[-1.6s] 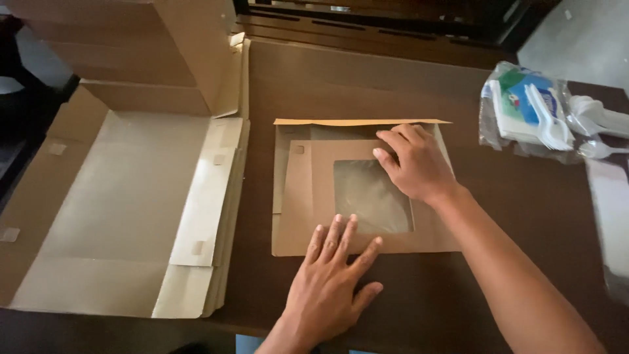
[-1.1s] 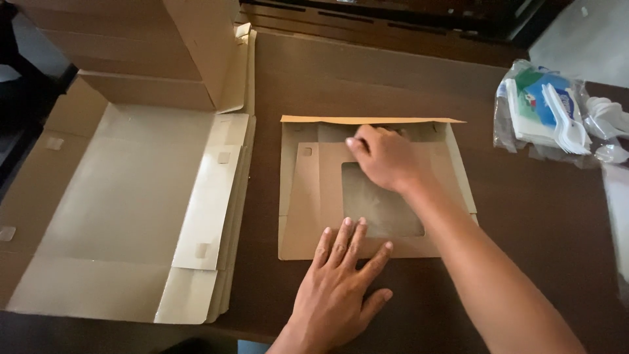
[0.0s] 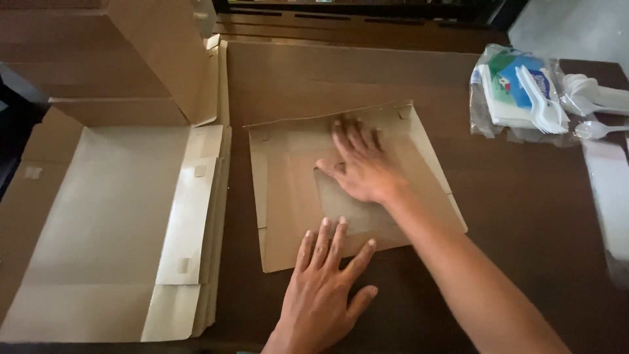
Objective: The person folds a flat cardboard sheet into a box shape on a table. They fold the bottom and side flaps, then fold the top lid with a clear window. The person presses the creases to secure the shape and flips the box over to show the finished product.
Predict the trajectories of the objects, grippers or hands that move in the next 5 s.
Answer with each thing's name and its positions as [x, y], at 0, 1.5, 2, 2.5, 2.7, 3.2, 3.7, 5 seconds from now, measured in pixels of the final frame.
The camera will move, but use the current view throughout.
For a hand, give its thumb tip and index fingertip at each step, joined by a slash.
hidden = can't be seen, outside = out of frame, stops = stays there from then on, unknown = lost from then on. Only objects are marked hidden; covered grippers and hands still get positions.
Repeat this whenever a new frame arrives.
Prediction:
left hand: [375, 287]/[374, 241] [325, 246]/[332, 225] [309, 244]/[314, 221] [310, 245]/[317, 220] [310, 246]/[317, 220] [314, 246]/[317, 221] stops
right hand: [317, 161]/[335, 120] [425, 258]/[414, 222] [428, 257]/[423, 236] [380, 259]/[373, 244] [362, 262]/[355, 249] [321, 280]/[315, 258] [356, 265]/[349, 249] [451, 243]/[450, 221]

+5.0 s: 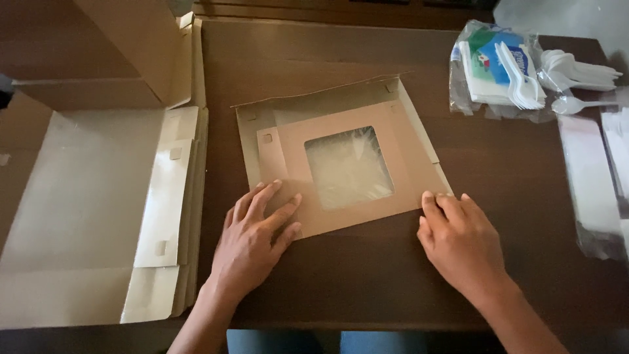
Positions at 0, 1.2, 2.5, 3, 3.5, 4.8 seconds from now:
right hand: [427, 218]/[426, 197] [331, 237]/[327, 224] [378, 242]/[358, 223] [457, 219]/[436, 199] [388, 236]/[371, 219] [402, 230]/[384, 218]

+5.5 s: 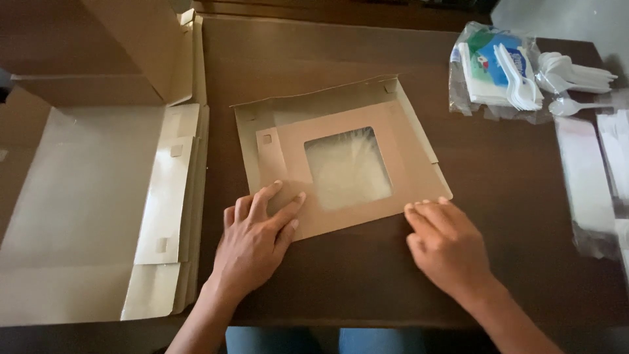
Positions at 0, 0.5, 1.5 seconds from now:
left hand: [294, 225]/[302, 199] [295, 225]/[301, 199] [313, 238]/[312, 203]
right hand: [424, 225]/[407, 208] [312, 248]/[308, 243] [446, 215]/[435, 192]

